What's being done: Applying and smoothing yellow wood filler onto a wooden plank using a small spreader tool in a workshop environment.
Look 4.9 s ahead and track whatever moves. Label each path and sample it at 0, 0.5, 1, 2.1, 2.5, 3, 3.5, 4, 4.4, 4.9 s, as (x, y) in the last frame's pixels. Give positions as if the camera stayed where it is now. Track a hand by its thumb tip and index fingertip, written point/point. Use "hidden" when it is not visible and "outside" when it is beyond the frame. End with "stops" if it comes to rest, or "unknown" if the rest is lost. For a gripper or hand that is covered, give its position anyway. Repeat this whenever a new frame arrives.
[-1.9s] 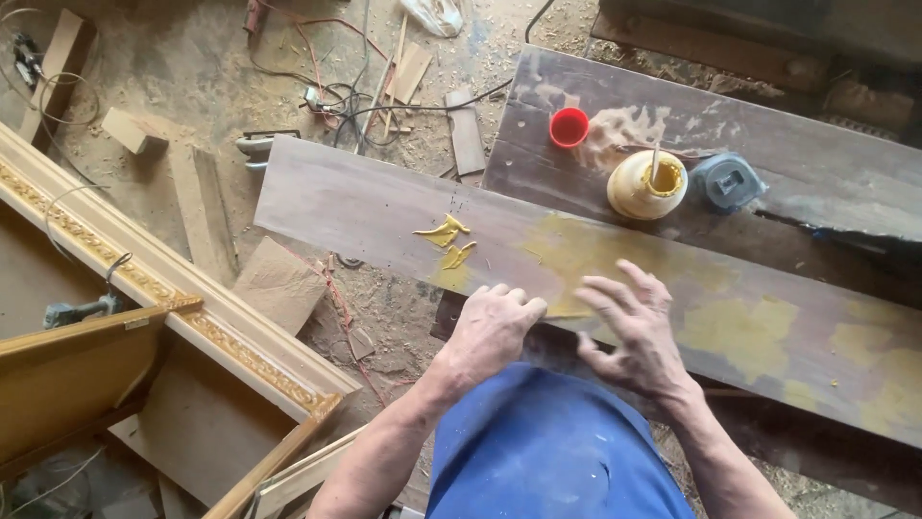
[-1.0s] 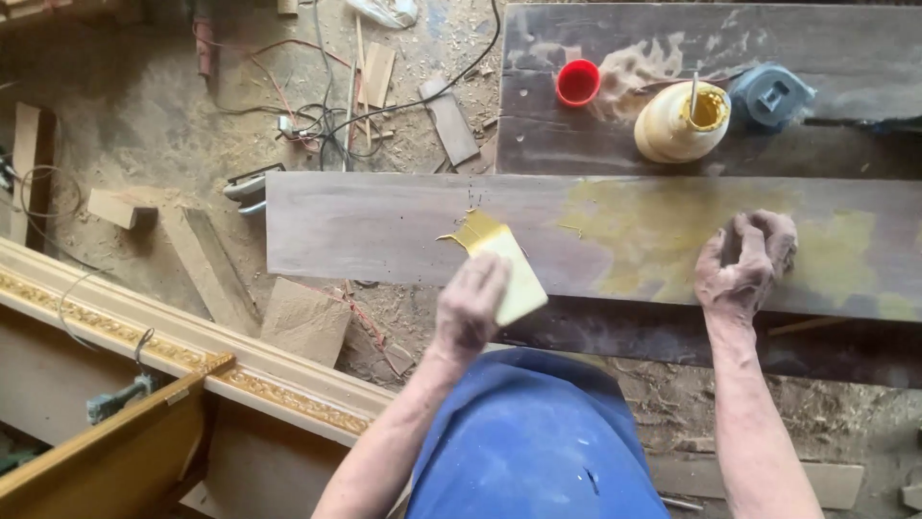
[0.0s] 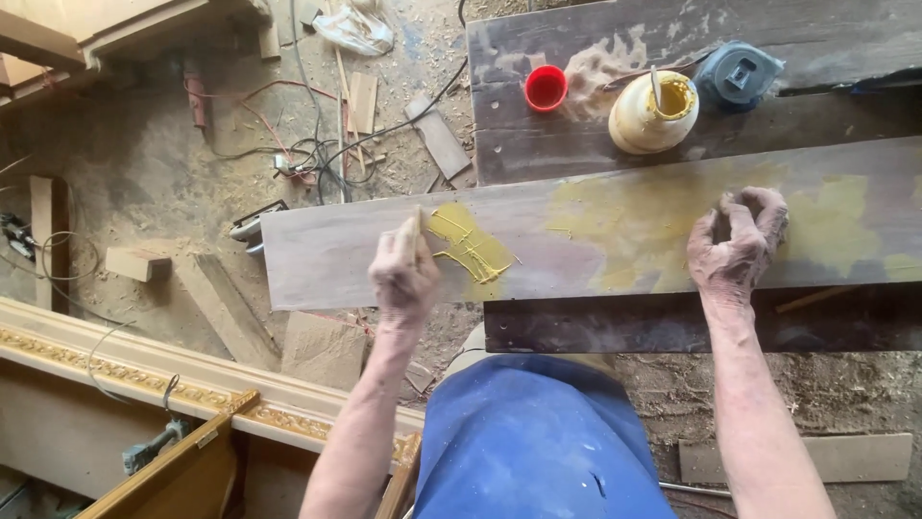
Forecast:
pale yellow rectangular spreader: (416, 238) (497, 238) (450, 225) (534, 233) (510, 251) (509, 278) (355, 232) (507, 261) (515, 283) (431, 220)
left hand: (423, 236)/(417, 213) (480, 251)/(482, 222) (450, 236)/(443, 215) (520, 251)/(533, 223) (510, 265)/(510, 235) (505, 287)/(518, 266) (369, 238)/(355, 226) (495, 259)/(506, 244) (501, 285)/(511, 262) (443, 229)/(425, 216)

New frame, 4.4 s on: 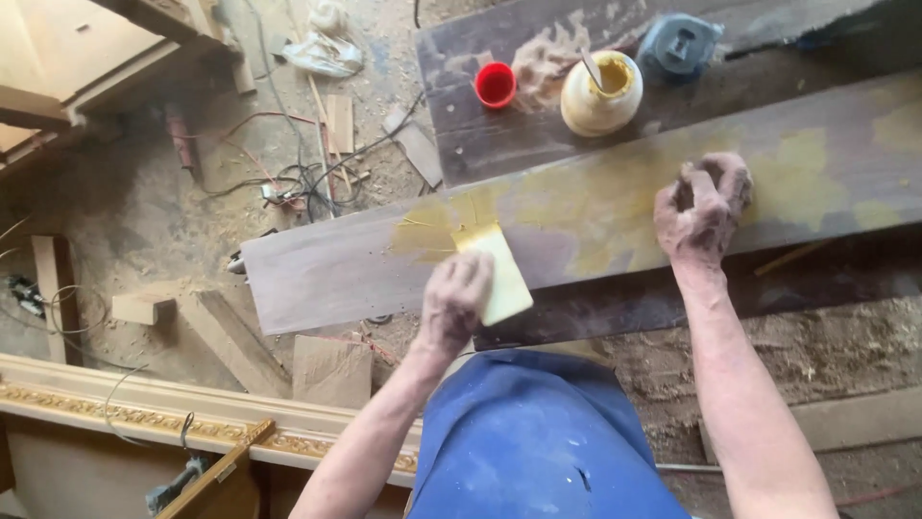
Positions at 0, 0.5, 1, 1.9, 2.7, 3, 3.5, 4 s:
pale yellow rectangular spreader: (494, 277) (404, 227) (442, 212) (495, 335) (500, 332) (528, 316) (489, 288) (551, 305)
left hand: (481, 281)/(488, 257) (416, 234)/(399, 224) (454, 223)/(440, 214) (484, 324)/(496, 311) (495, 317)/(508, 309) (515, 303)/(530, 295) (509, 298)/(495, 292) (545, 304)/(545, 279)

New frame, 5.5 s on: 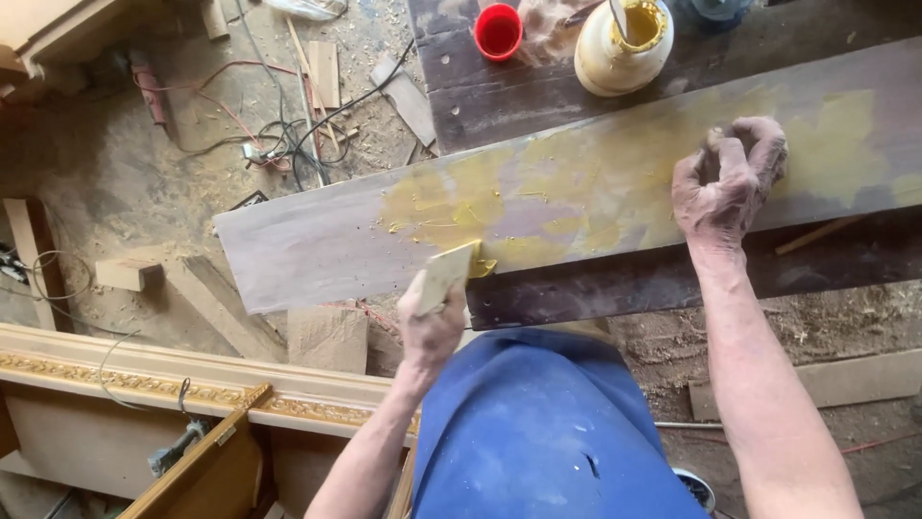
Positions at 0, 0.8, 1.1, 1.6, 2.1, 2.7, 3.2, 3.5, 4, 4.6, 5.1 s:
pale yellow rectangular spreader: (447, 275) (445, 287) (384, 276) (339, 279) (409, 309) (456, 271) (317, 251) (451, 227) (498, 181) (538, 241) (311, 285)
left hand: (457, 280)/(454, 279) (463, 297)/(459, 291) (406, 279)/(407, 277) (360, 284)/(355, 280) (420, 312)/(397, 297) (427, 271)/(426, 252) (324, 268)/(327, 262) (445, 232)/(450, 240) (512, 205)/(509, 207) (545, 254)/(535, 237) (320, 294)/(308, 289)
right hand: (702, 154)/(706, 139) (703, 153)/(707, 139) (701, 156)/(707, 140) (700, 157)/(707, 145) (702, 154)/(710, 150) (697, 154)/(704, 117) (699, 155)/(707, 118) (698, 156)/(707, 116) (704, 152)/(710, 113) (697, 158)/(702, 120) (701, 153)/(704, 128)

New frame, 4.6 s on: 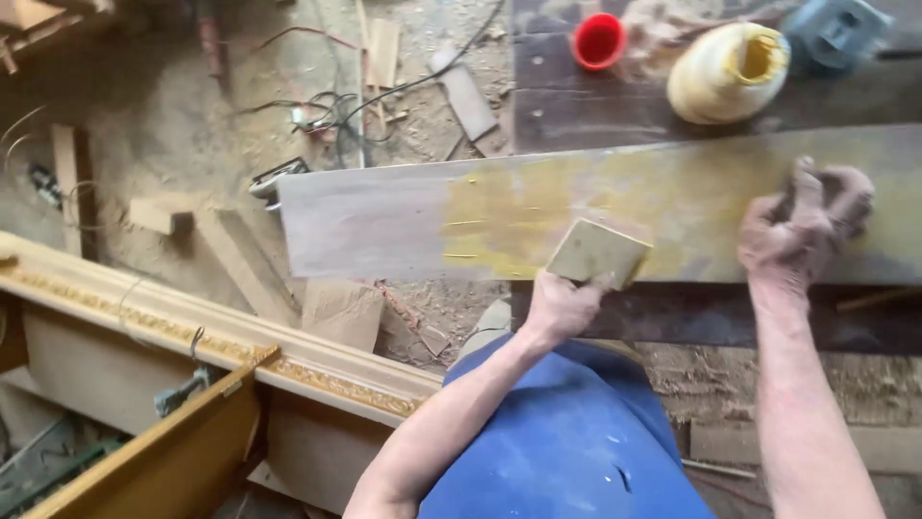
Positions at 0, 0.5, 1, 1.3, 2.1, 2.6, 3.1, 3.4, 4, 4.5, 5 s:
pale yellow rectangular spreader: (598, 255) (363, 260) (360, 282) (450, 285) (414, 277) (427, 324) (377, 275) (435, 275) (434, 250) (440, 256) (367, 231)
left hand: (604, 269)/(595, 251) (371, 270)/(359, 263) (378, 286)/(356, 268) (427, 289)/(429, 269) (419, 285)/(398, 274) (413, 311)/(420, 301) (398, 295)/(394, 285) (457, 287)/(467, 293) (415, 248)/(404, 226) (427, 267)/(429, 241) (378, 246)/(372, 232)

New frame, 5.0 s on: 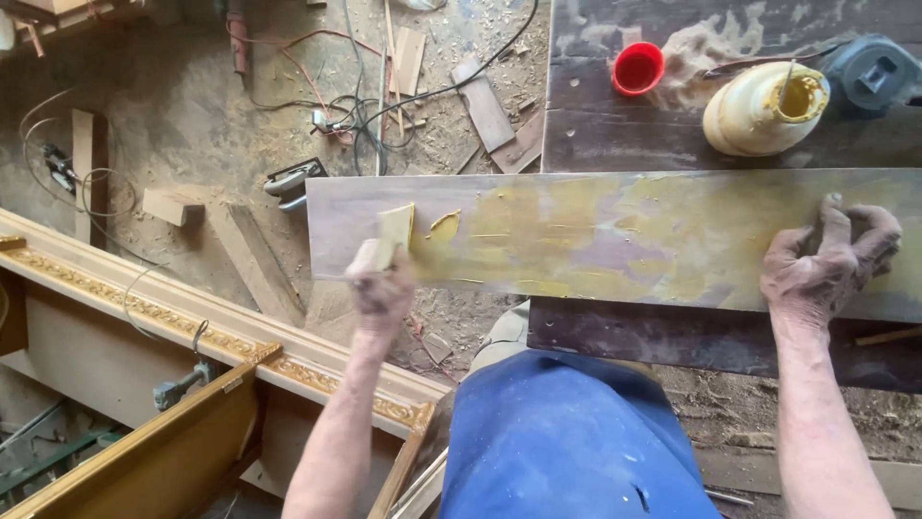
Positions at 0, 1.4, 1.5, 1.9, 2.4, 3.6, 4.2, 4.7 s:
pale yellow rectangular spreader: (393, 235) (394, 296) (412, 307) (390, 281) (437, 314) (387, 233) (343, 229) (410, 211)
left hand: (402, 251)/(398, 237) (410, 308)/(384, 285) (410, 319)/(400, 298) (387, 288)/(387, 291) (434, 320)/(417, 303) (396, 246)/(405, 258) (357, 241)/(340, 252) (421, 216)/(420, 207)

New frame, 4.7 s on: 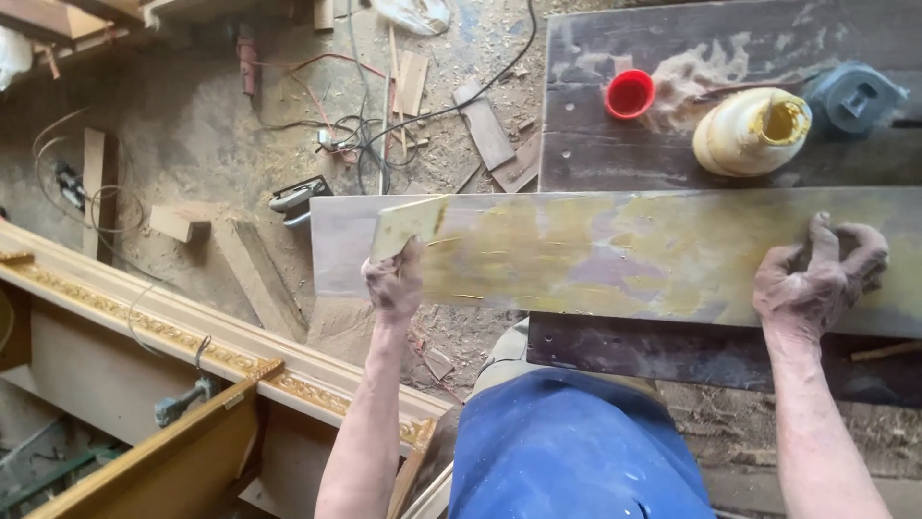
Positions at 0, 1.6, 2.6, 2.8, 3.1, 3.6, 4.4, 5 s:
pale yellow rectangular spreader: (409, 229) (408, 217) (502, 247) (491, 248) (489, 252) (425, 208) (365, 282) (546, 351)
left hand: (420, 234)/(418, 225) (425, 228)/(431, 238) (487, 247)/(496, 224) (484, 249)/(491, 225) (484, 254)/(488, 228) (445, 225)/(441, 219) (401, 291)/(400, 291) (545, 354)/(546, 324)
right hand: (803, 253)/(814, 222) (797, 250)/(816, 217) (799, 247)/(821, 215) (799, 251)/(828, 208) (801, 250)/(827, 209) (802, 252)/(826, 212) (804, 252)/(815, 219) (812, 244)/(824, 223)

